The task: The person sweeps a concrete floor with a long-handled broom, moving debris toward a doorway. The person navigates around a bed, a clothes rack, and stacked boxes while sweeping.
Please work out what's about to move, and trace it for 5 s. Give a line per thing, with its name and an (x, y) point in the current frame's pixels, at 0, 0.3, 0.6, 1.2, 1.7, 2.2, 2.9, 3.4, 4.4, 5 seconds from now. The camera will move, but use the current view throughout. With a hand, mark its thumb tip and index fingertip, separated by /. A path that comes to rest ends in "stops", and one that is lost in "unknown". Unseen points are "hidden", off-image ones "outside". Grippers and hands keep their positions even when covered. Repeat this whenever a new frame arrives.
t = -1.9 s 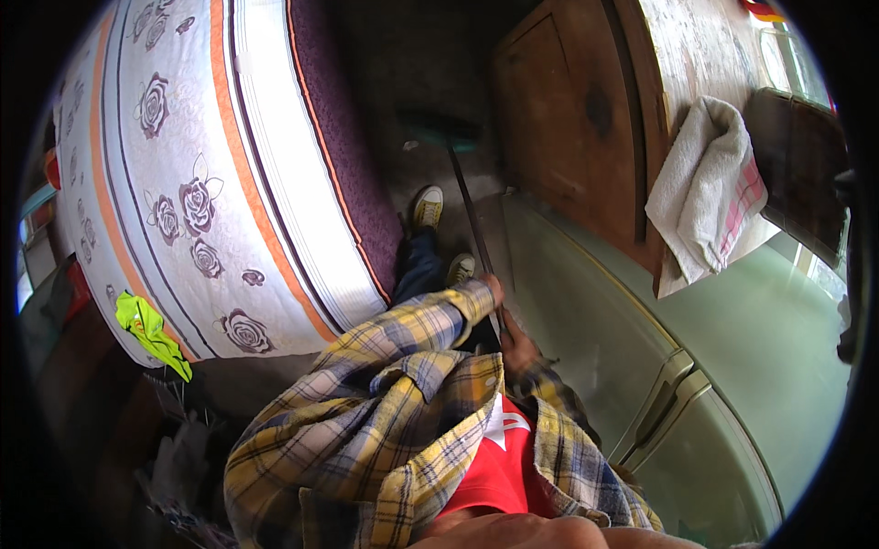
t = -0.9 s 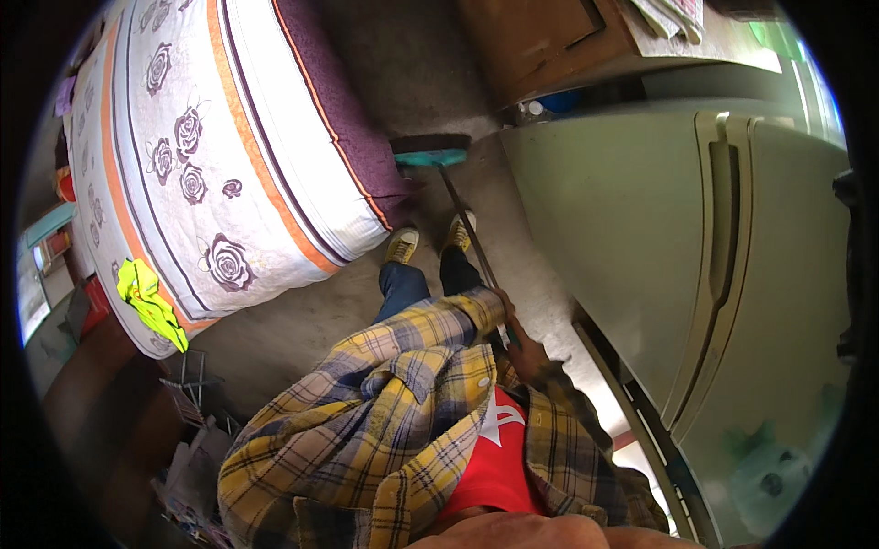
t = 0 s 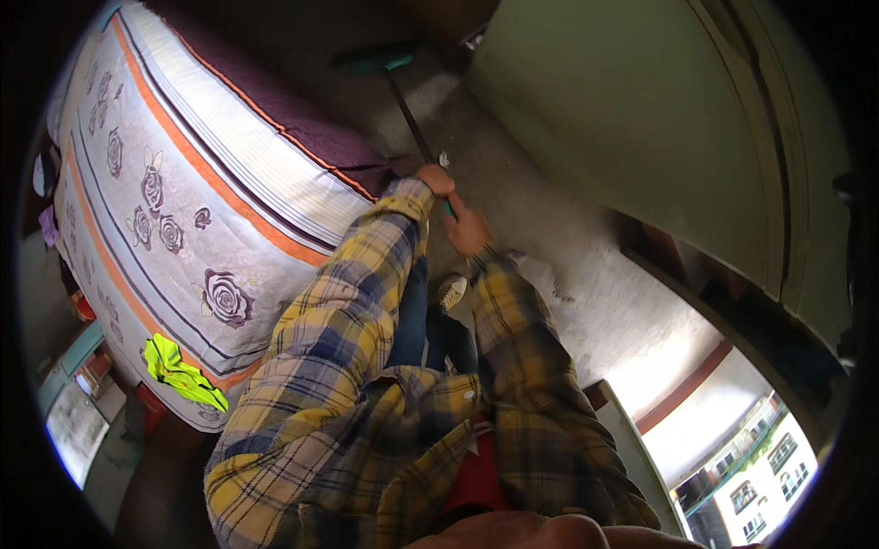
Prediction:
long-handled broom with teal head: (411, 121) (476, 238) (496, 294) (492, 308) (485, 265) (439, 343) (459, 338) (493, 360) (571, 386) (480, 381)
crumpled white paper scrap: (444, 159) (454, 170) (464, 226) (453, 213) (420, 289) stops
left hand: (446, 191)/(441, 194) (501, 320)/(486, 320) (510, 373)/(498, 367) (486, 382)/(474, 372) (480, 323)/(463, 322) (436, 417)/(423, 406) (446, 386)/(435, 379) (471, 411)/(457, 413) (530, 422)/(523, 428) (442, 457)/(439, 462)
right hand: (448, 210)/(451, 181) (497, 369)/(508, 337) (509, 426)/(519, 397) (482, 422)/(494, 400) (463, 370)/(477, 345) (422, 451)/(436, 434) (444, 450)/(459, 430) (456, 443)/(472, 425) (540, 376)/(538, 377) (446, 384)/(443, 388)

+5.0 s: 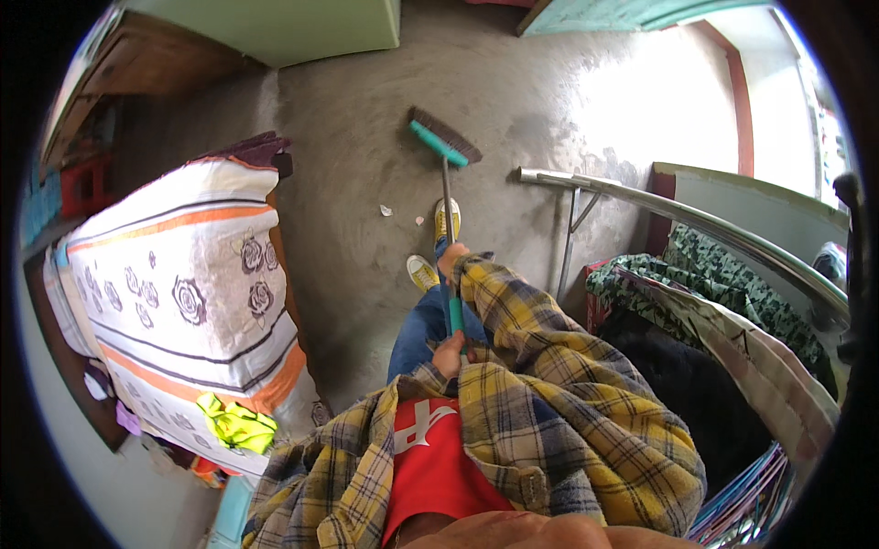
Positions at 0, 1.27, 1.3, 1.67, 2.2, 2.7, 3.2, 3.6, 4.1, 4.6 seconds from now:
long-handled broom with teal head: (449, 220) (437, 200) (437, 186) (428, 27) (447, 30) (450, 110) (429, 144) (412, 147) (372, 203) (398, 336)
left hand: (461, 329)/(470, 341) (431, 360)/(436, 364) (427, 350)/(431, 357) (425, 104)/(425, 121) (487, 128)/(484, 137) (494, 245)/(489, 254) (508, 303)/(505, 307) (484, 256)/(484, 266) (480, 317)/(479, 312) (472, 417)/(481, 415)
right hand: (445, 261)/(447, 269) (431, 264)/(434, 263) (431, 247)/(432, 246) (423, 68)/(430, 61) (456, 86)/(462, 56) (472, 188)/(460, 162) (455, 224)/(453, 182) (449, 206)/(438, 169) (430, 244)/(412, 207) (452, 349)/(434, 318)

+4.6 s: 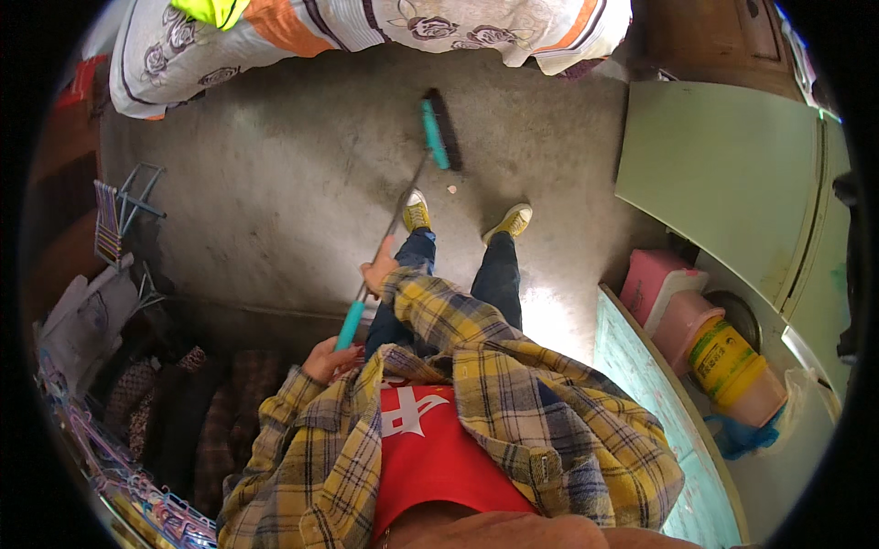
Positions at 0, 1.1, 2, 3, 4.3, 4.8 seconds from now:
long-handled broom with teal head: (397, 217) (359, 198) (357, 159) (524, 295) (428, 300) (385, 269)
left hand: (354, 346)/(353, 351) (331, 344)/(332, 356) (412, 241)/(427, 251) (613, 203)/(595, 194) (405, 238)/(417, 226) (384, 178)/(401, 175)
right hand: (368, 267)/(396, 239) (363, 253)/(384, 219) (381, 173)/(380, 156) (553, 238)/(554, 237) (448, 258)/(445, 249) (395, 224)/(401, 217)

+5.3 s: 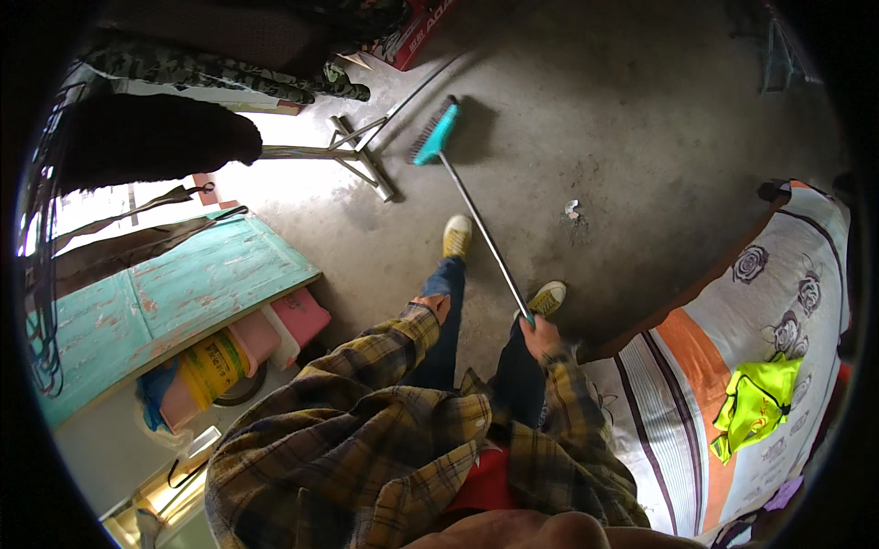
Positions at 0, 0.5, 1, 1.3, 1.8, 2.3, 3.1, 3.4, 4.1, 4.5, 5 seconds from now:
long-handled broom with teal head: (481, 226) (478, 218) (461, 220) (495, 230) (534, 299) (334, 278) (250, 167) (257, 158) (236, 187) (214, 192) (264, 206)
left hand: (447, 298)/(442, 305) (433, 294)/(425, 298) (410, 294)/(403, 296) (347, 317)/(343, 318) (333, 337)/(330, 340) (285, 328)/(293, 328) (257, 307)/(262, 316) (242, 287)/(249, 296) (240, 284)/(245, 295) (236, 286)/(240, 297) (236, 293)/(242, 303)
right hand: (522, 321)/(534, 326) (527, 316)/(538, 323) (478, 327)/(485, 340) (519, 322)/(523, 336) (545, 399)/(558, 407) (398, 377)/(413, 362) (255, 207)/(264, 193) (254, 181)/(260, 176) (239, 217)/(247, 197) (216, 213)/(217, 195) (279, 229)/(283, 213)

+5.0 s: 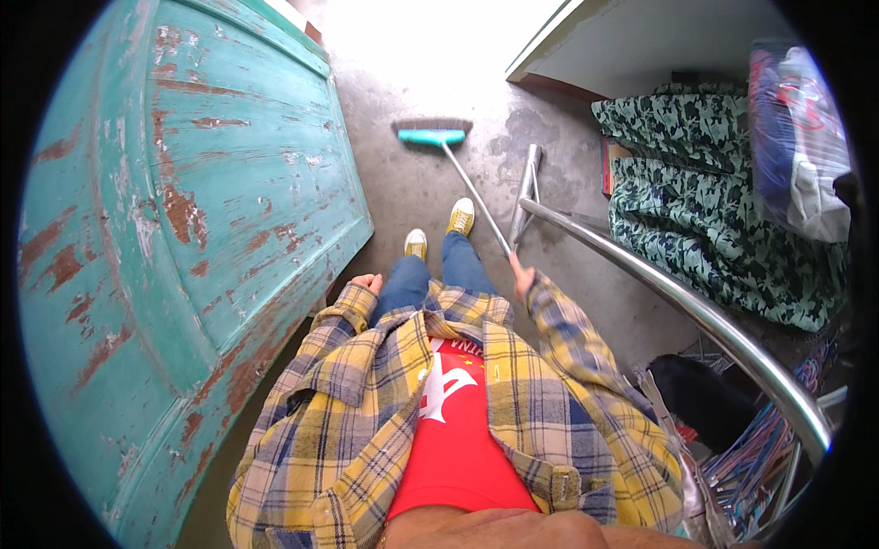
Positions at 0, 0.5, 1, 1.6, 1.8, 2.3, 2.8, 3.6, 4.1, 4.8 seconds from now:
long-handled broom with teal head: (477, 196) (441, 124) (493, 286) (490, 241) (493, 319) (477, 368) (475, 284) (477, 374) (511, 382) (480, 402)
left hand: (380, 276)/(375, 290) (365, 314)/(360, 321) (364, 312)/(359, 316) (379, 329)/(370, 336) (409, 366)/(399, 371) (435, 394)/(426, 392) (382, 392)/(375, 389) (407, 390)/(400, 387) (441, 418)/(432, 416) (450, 426)/(442, 423)
right hand: (515, 281)/(517, 257) (468, 191)/(466, 169) (525, 378)/(525, 352) (501, 332)/(503, 313) (512, 384)/(516, 367) (481, 433)/(490, 417) (465, 341)/(469, 329) (475, 437)/(478, 423) (510, 437)/(506, 427) (490, 416)/(488, 408)

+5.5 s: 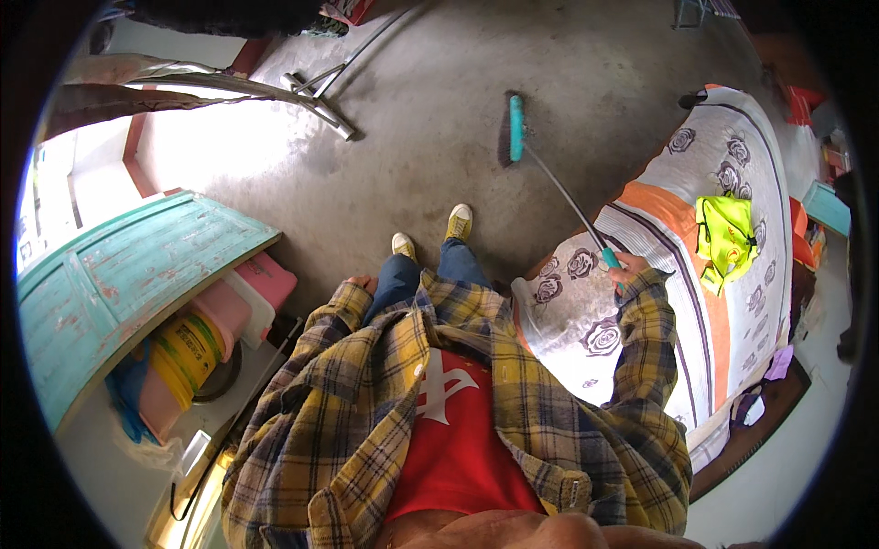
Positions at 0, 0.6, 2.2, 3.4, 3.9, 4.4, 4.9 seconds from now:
long-handled broom with teal head: (560, 188) (421, 183) (539, 176) (638, 111) (604, 184) (615, 113) (544, 70)
left hand: (374, 285)/(373, 288) (364, 258)/(359, 259) (367, 182)/(355, 187) (384, 175)/(369, 180) (457, 158)/(437, 164) (541, 138)/(525, 150) (578, 103)/(572, 118)
right hand: (608, 272)/(607, 256) (472, 252)/(470, 233) (500, 270)/(513, 260) (601, 155)/(613, 149) (571, 251)/(582, 238) (601, 203)/(597, 183) (606, 126)/(596, 110)

